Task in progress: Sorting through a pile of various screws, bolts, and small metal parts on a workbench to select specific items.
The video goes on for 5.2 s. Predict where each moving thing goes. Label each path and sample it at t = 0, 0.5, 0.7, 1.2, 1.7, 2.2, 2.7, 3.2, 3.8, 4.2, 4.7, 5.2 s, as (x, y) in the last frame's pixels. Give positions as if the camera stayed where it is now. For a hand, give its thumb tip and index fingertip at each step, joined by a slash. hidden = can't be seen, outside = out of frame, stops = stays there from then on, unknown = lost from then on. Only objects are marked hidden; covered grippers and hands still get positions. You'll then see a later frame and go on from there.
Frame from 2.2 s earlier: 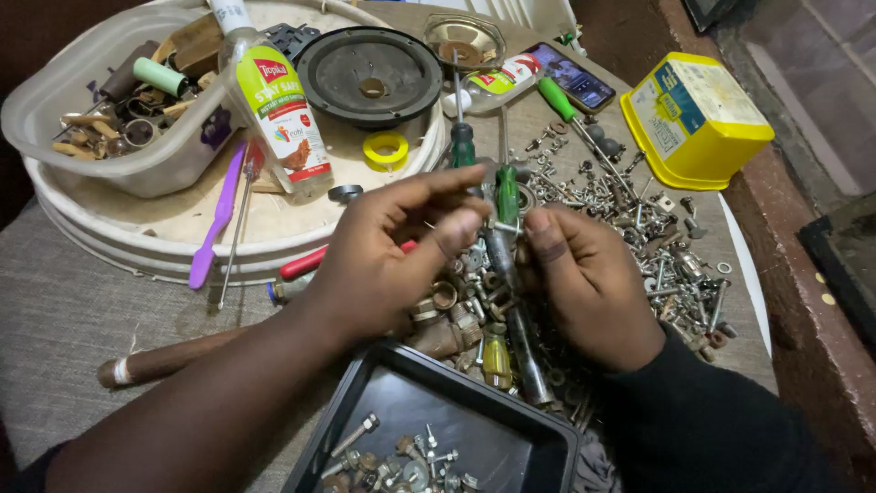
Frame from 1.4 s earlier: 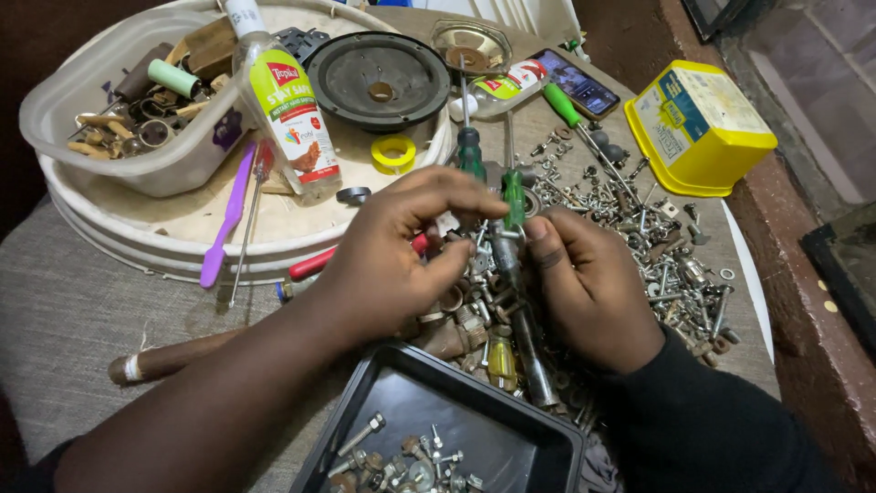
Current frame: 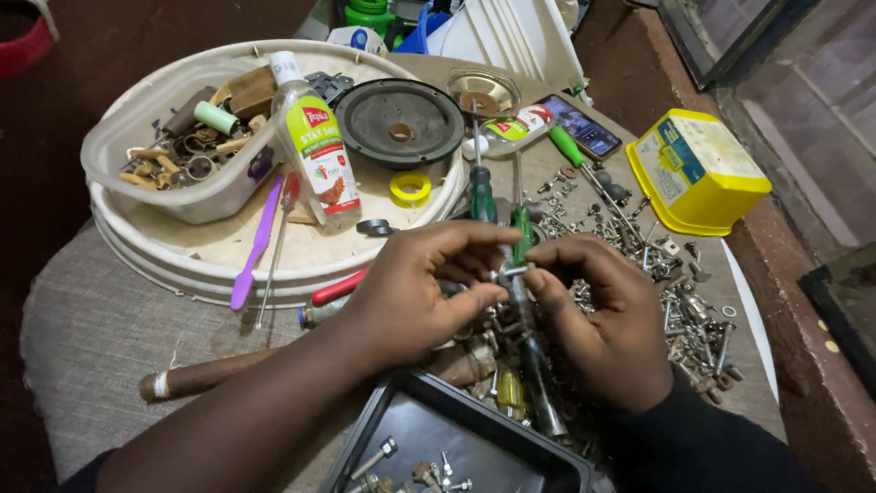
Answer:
small silver bolt with washer and nut: (513, 271) (517, 266) (517, 272) (528, 281) (536, 289) (527, 295) (533, 297) (533, 302) (539, 313) stops
left hand: (503, 293)/(520, 238) (517, 314)/(520, 216) (506, 283)/(508, 270) (502, 294)/(530, 280) (500, 300)/(522, 289) (496, 299)/(520, 293) (499, 304)/(520, 300) (498, 309)/(520, 304) (503, 316)/(527, 310) (505, 317)/(529, 312) (501, 312)/(526, 307) (498, 316)/(520, 310)
right hand: (537, 274)/(532, 262) (540, 273)/(537, 259) (538, 274)/(533, 266) (552, 271)/(538, 281) (560, 291)/(560, 256) (556, 286)/(555, 313) (541, 311)/(539, 286) (540, 311)/(539, 276) (561, 300)/(556, 336) (554, 309)/(583, 344) (536, 325)/(539, 286) (552, 310)/(535, 278)

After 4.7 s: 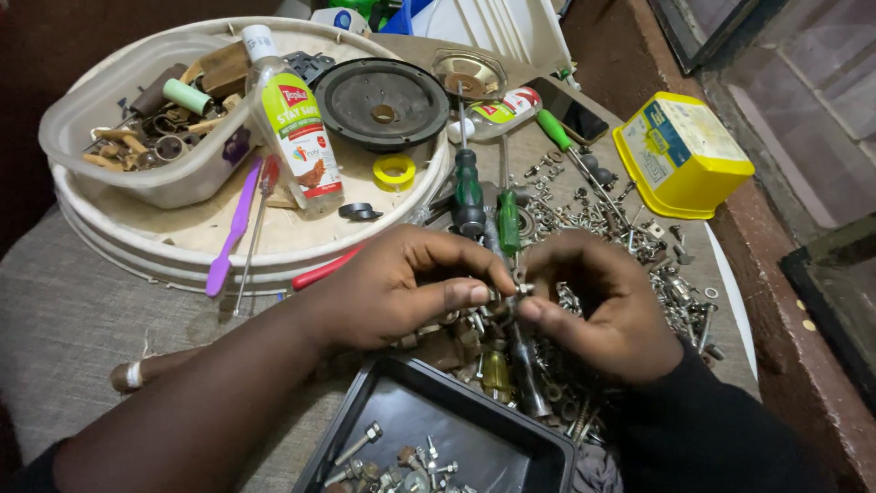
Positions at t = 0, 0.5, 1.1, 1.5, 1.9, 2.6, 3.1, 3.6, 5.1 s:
small silver bolt with washer and nut: (523, 289) (521, 291) (518, 296) (519, 295) (518, 293) (523, 300) (516, 273) (517, 267) (487, 278)
left hand: (487, 293)/(512, 288) (483, 297)/(507, 291) (486, 302)/(507, 299) (488, 302)/(510, 301) (483, 295)/(505, 295) (488, 305)/(509, 303) (489, 277)/(495, 265) (497, 271)/(498, 264) (482, 262)/(488, 256)
right hand: (522, 306)/(525, 267) (538, 290)/(521, 259) (532, 295)/(512, 265) (538, 288)/(530, 301) (542, 284)/(556, 327) (554, 281)/(513, 284) (516, 282)/(518, 273) (524, 272)/(522, 262) (494, 305)/(473, 264)

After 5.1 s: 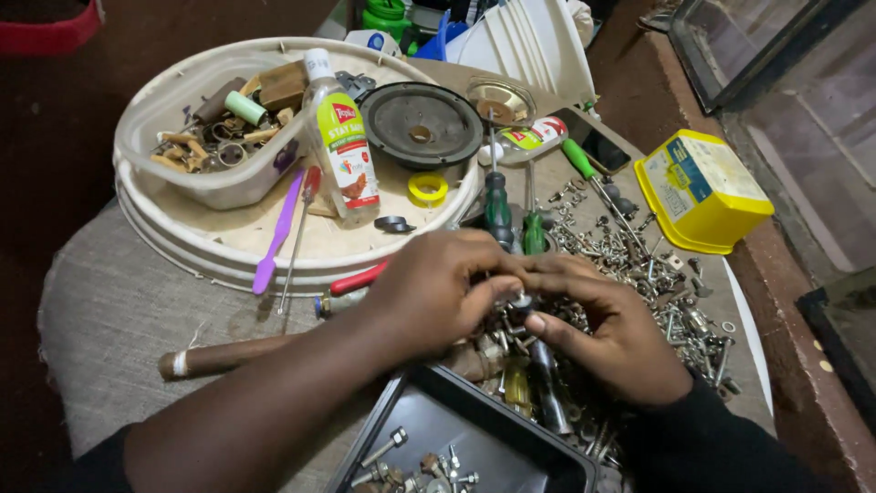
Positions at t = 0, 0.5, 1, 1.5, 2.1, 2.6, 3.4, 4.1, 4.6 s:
small silver bolt with washer and nut: (520, 297) (514, 277) (516, 287) (510, 281) (514, 287) (517, 284) (529, 279) (527, 287) (522, 301)
left hand: (516, 282)/(522, 276) (511, 271)/(513, 267) (516, 276)/(517, 272) (509, 271)/(512, 267) (515, 277)/(516, 275) (518, 278)/(523, 275) (518, 267)/(527, 261) (528, 294)/(531, 285) (521, 313)/(526, 303)
right hand: (527, 323)/(507, 283) (544, 325)/(548, 329) (536, 320)/(525, 268) (524, 333)/(534, 333) (524, 327)/(520, 259) (525, 325)/(514, 280) (544, 301)/(546, 279) (538, 301)/(538, 298) (543, 317)/(534, 304)

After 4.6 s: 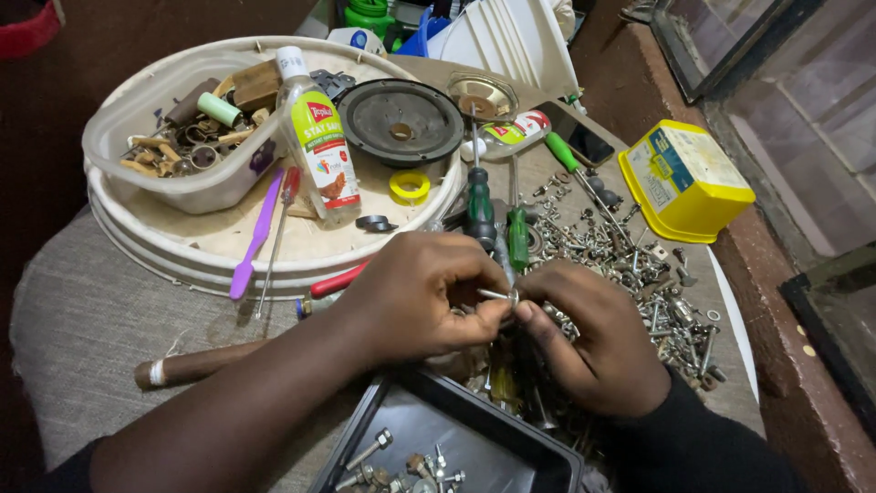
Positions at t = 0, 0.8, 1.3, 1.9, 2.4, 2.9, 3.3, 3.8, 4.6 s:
small silver bolt with washer and nut: (501, 296) (514, 286) (513, 278) (511, 281) (513, 289) (517, 283) (511, 286) (512, 291) (512, 296)
left hand: (499, 307)/(505, 298) (509, 295)/(520, 281) (508, 288)/(510, 266) (509, 284)/(514, 272) (507, 294)/(511, 286) (508, 306)/(518, 297) (510, 297)/(504, 282) (514, 299)/(521, 288) (511, 300)/(518, 292)
right hand: (522, 311)/(514, 298) (519, 306)/(518, 273) (524, 297)/(533, 270) (519, 299)/(528, 269) (523, 300)/(530, 273) (526, 295)/(522, 270) (528, 299)/(516, 275) (520, 304)/(526, 254) (518, 301)/(522, 307)

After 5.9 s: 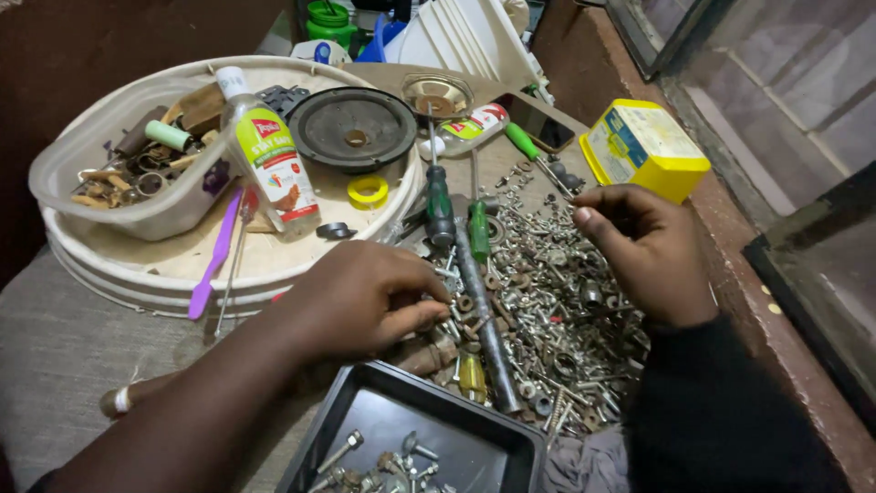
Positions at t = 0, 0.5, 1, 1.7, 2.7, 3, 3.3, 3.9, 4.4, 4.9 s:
left hand: (444, 309)/(447, 305) (443, 282)/(446, 270) (429, 275)/(430, 258) (432, 285)/(431, 275) (437, 290)/(435, 279) (437, 290)/(436, 282) (435, 293)/(435, 282) stops
right hand: (576, 215)/(576, 198) (565, 206)/(568, 187) (537, 210)/(527, 200) (520, 243)/(521, 233) (515, 266)/(511, 233) (526, 358)/(505, 247) (541, 338)/(543, 246) (561, 273)/(551, 248) (569, 241)/(565, 224) (587, 227)/(562, 219)

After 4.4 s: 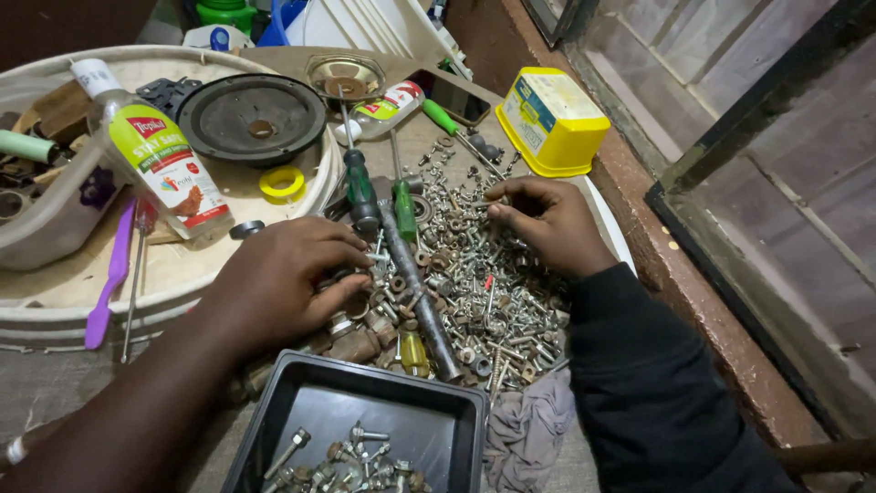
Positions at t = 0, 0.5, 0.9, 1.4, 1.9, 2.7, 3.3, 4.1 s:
left hand: (366, 280)/(366, 269) (367, 283)/(367, 268) (367, 279)/(366, 264) (371, 281)/(375, 263) (369, 270)/(372, 250) stops
right hand: (492, 209)/(486, 193) (503, 192)/(481, 188) (501, 191)/(488, 191) (503, 207)/(510, 187) (462, 255)/(449, 233) (424, 299)/(465, 230) (479, 308)/(472, 292) (510, 236)/(510, 226)

